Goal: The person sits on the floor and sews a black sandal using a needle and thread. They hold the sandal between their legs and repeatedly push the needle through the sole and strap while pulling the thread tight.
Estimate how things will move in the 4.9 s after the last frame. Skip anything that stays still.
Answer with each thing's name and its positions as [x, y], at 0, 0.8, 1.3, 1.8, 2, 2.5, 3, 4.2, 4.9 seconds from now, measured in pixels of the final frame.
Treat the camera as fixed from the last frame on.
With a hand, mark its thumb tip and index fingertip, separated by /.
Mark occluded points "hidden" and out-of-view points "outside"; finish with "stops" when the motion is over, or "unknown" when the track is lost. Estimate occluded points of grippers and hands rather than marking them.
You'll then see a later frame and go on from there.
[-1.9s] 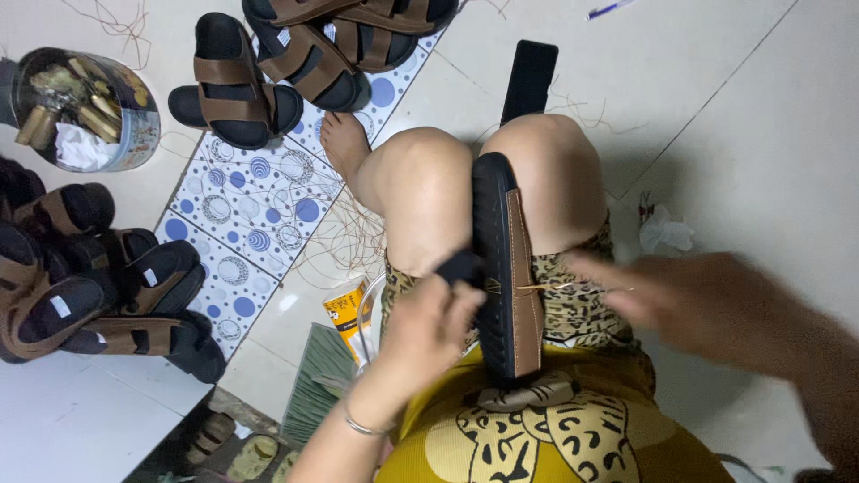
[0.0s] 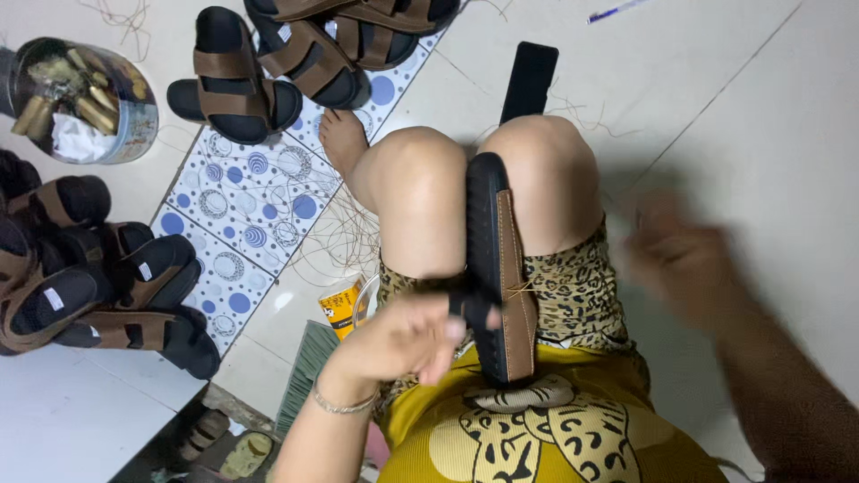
sewing awl needle: [658, 248] [567, 292] [678, 212] [559, 273] [556, 272] [500, 274] [558, 257] [627, 236] [814, 163]
brown sewing thread: [518, 288] [490, 268] [523, 283] [475, 282] [475, 282] [460, 280] [490, 267] [418, 252] [510, 276]
left hand: [460, 330]/[492, 328] [363, 150]/[395, 150] [237, 191]/[239, 198] [497, 308]/[475, 222] [495, 309]/[477, 215] [489, 301]/[468, 207] [479, 269]/[476, 269] [552, 303]/[552, 310] [466, 329]/[450, 346]
right hand: [635, 240]/[656, 216] [542, 299]/[528, 314] [659, 209]/[669, 181] [559, 294]/[527, 270] [560, 292]/[523, 272] [509, 287]/[506, 259] [558, 277]/[543, 225] [611, 232]/[583, 243] [756, 157]/[766, 151]

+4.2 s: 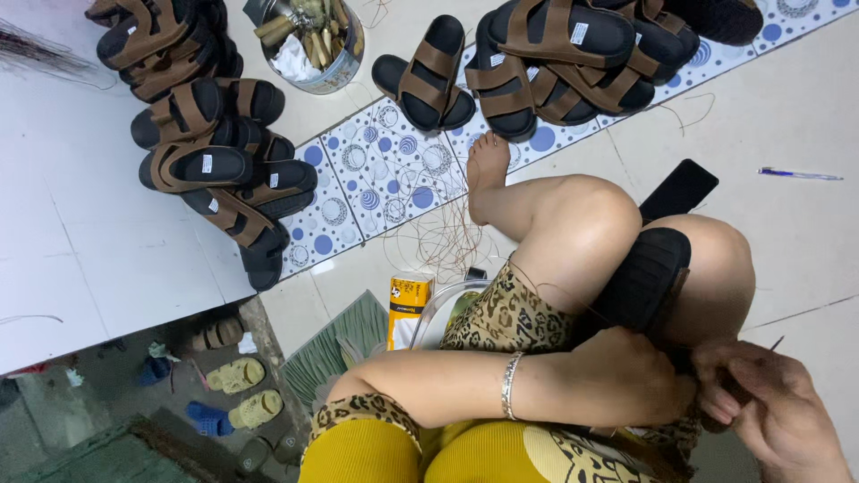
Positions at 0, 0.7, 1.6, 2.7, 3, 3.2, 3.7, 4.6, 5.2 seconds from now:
black sandal with brown straps: [634, 309] [634, 309] [634, 309] [610, 329] [604, 335] [609, 335] [598, 335] stops
sewing awl needle: [752, 372] outside [829, 352] [643, 337] [628, 332] [653, 342] [778, 411] [740, 387] outside
brown sewing thread: [537, 286] [618, 348] [646, 340] [603, 320] [607, 322] [629, 329] [634, 343] [662, 337] [635, 341]
left hand: [646, 392]/[643, 399] [574, 369]/[550, 377] [483, 152]/[478, 159] [608, 348]/[629, 265] [601, 339]/[591, 284] [594, 334]/[599, 338] [569, 311]/[551, 302] [389, 187]/[369, 175] [565, 356]/[522, 354]
right hand: [737, 360]/[697, 357] outside [789, 340]/[814, 313] [650, 349]/[642, 326] [636, 347]/[645, 316] [647, 356]/[656, 316] [757, 409]/[725, 353] [698, 386]/[684, 389] outside

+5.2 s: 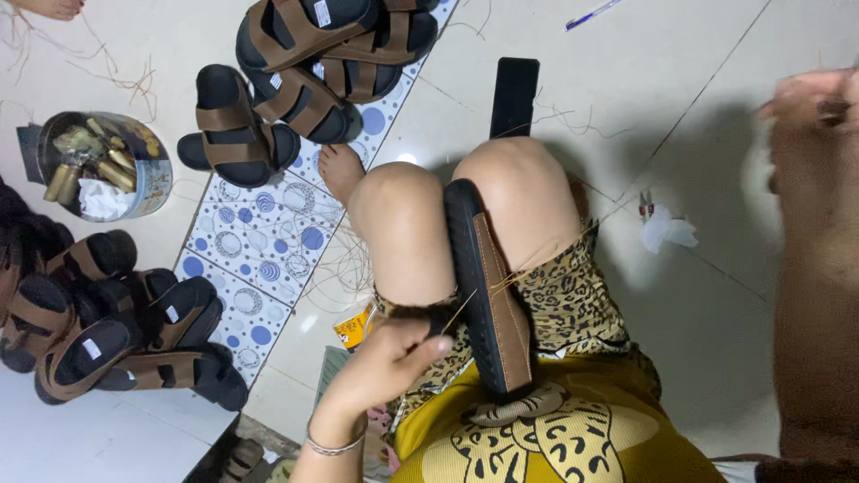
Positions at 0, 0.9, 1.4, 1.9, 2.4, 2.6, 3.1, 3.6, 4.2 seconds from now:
sewing awl needle: [821, 114] [567, 252] [543, 267] [532, 275] [532, 272] [532, 272] [467, 273] [504, 277] [569, 267]
brown sewing thread: [503, 283] [484, 277] [461, 279] [461, 279] [461, 279] [461, 279] [449, 281] [471, 285] [494, 274]
left hand: [449, 341]/[414, 363] [315, 128]/[339, 136] [456, 288]/[433, 233] [483, 307]/[445, 256] [483, 306]/[449, 211] [484, 305]/[449, 209] [476, 304]/[456, 234] [461, 296]/[457, 290] [388, 264]/[361, 240]
right hand: [780, 99]/[773, 128] [538, 233]/[533, 250] [542, 291]/[506, 270] [565, 293]/[502, 271] [573, 287]/[503, 269] [577, 301]/[505, 271] [489, 280]/[484, 262] [507, 284]/[492, 249] [533, 285]/[527, 286]

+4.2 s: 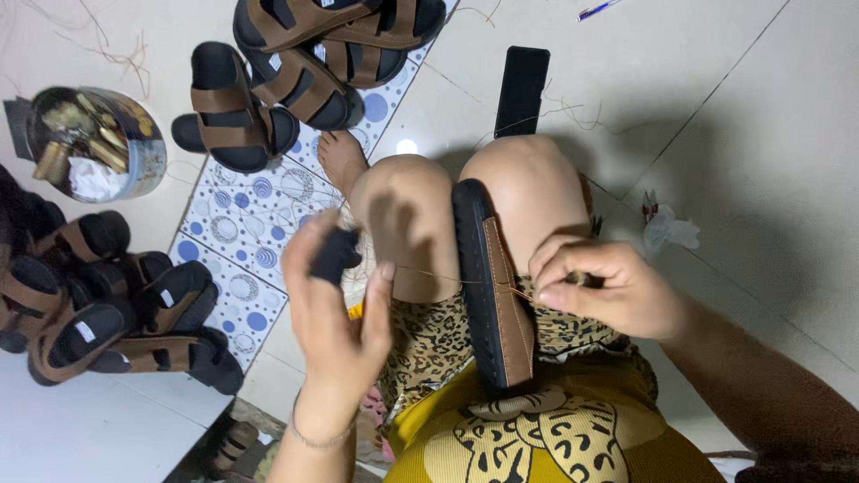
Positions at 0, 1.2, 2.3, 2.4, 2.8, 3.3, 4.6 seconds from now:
sewing awl needle: [580, 279] [812, 108] [640, 199] [665, 203] [554, 269] [533, 268] [585, 285]
brown sewing thread: [503, 284] [508, 280] [501, 281] [509, 276] [468, 279] [468, 279] [504, 273]
left hand: [396, 273]/[369, 247] [456, 323]/[433, 346] [275, 125]/[261, 144] [234, 142]/[197, 151] [485, 302]/[450, 238] [488, 296]/[458, 251] [404, 264]/[386, 227]
right hand: [542, 296]/[536, 297] [770, 108]/[762, 108] [605, 209]/[603, 188] [637, 204]/[653, 159] [557, 292]/[515, 269] [560, 286]/[507, 261] [546, 315]/[545, 317]

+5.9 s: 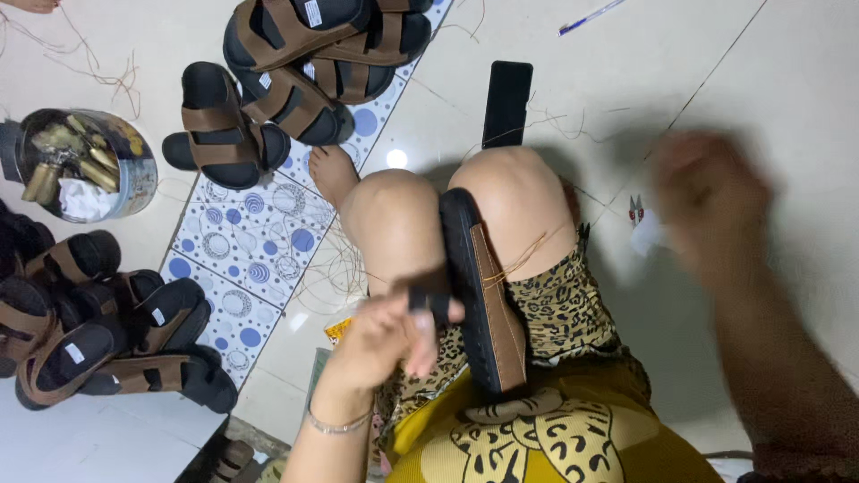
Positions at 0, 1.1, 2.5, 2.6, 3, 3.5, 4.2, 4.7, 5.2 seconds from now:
sewing awl needle: hidden [545, 252] [493, 272] [500, 269] [567, 265] [535, 257] [566, 270] [540, 267] [549, 290]
brown sewing thread: [502, 275] [453, 270] [458, 283] [474, 288] [487, 274] [457, 270] [494, 272] [492, 272] [488, 277]
left hand: [429, 319]/[457, 315] [343, 221]/[320, 196] [439, 288]/[444, 283] [453, 294]/[445, 293] [410, 278]/[400, 273] [370, 277]/[362, 279] [433, 305]/[421, 322] [439, 308]/[409, 332] [424, 300]/[420, 275]
right hand: [665, 169]/[664, 157] [545, 281]/[516, 244] [496, 276]/[476, 243] [516, 275]/[483, 248] [547, 279]/[530, 277] [535, 270]/[495, 246] [545, 263]/[543, 272] [527, 256]/[536, 260] [526, 303]/[524, 300]

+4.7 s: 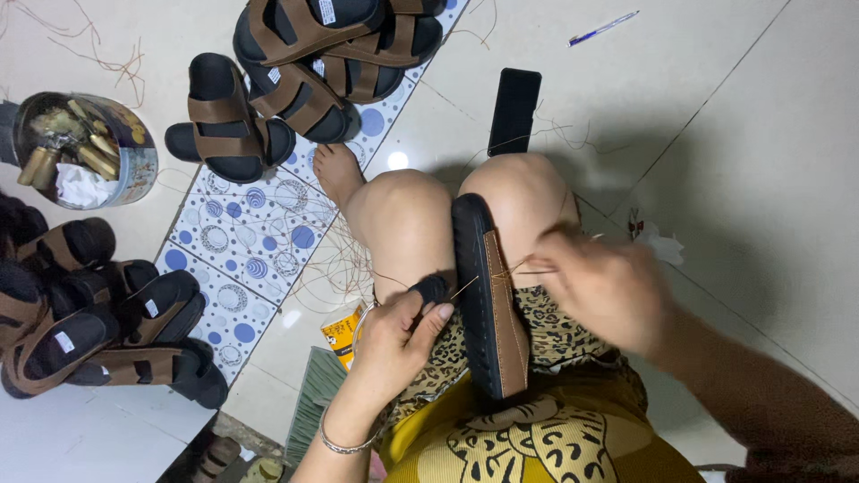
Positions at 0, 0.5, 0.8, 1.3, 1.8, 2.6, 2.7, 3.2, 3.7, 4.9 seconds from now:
sewing awl needle: [548, 272] [556, 296] [576, 276] [842, 139] [566, 302] [565, 265] [554, 271] [541, 275] [498, 275] [643, 276]
brown sewing thread: [498, 275] [495, 280] [501, 278] [502, 284] [465, 264] [465, 275] [467, 282] [467, 282] [473, 281] [505, 275]
left hand: [443, 309]/[412, 331] [431, 300]/[427, 275] [431, 307]/[433, 290] [445, 350]/[457, 354] [354, 96]/[359, 84] [411, 258]/[392, 213] [477, 310]/[446, 236] [486, 311]/[467, 246] [469, 301]/[444, 262] [366, 259]/[350, 235]
right hand: [535, 261]/[544, 265] [532, 307]/[530, 304] [584, 285]/[548, 273] [802, 120]/[810, 104] [523, 302]/[515, 311] [560, 282]/[532, 253] [551, 288]/[517, 267] [582, 283]/[509, 271] [511, 283]/[499, 254] [602, 284]/[602, 310]

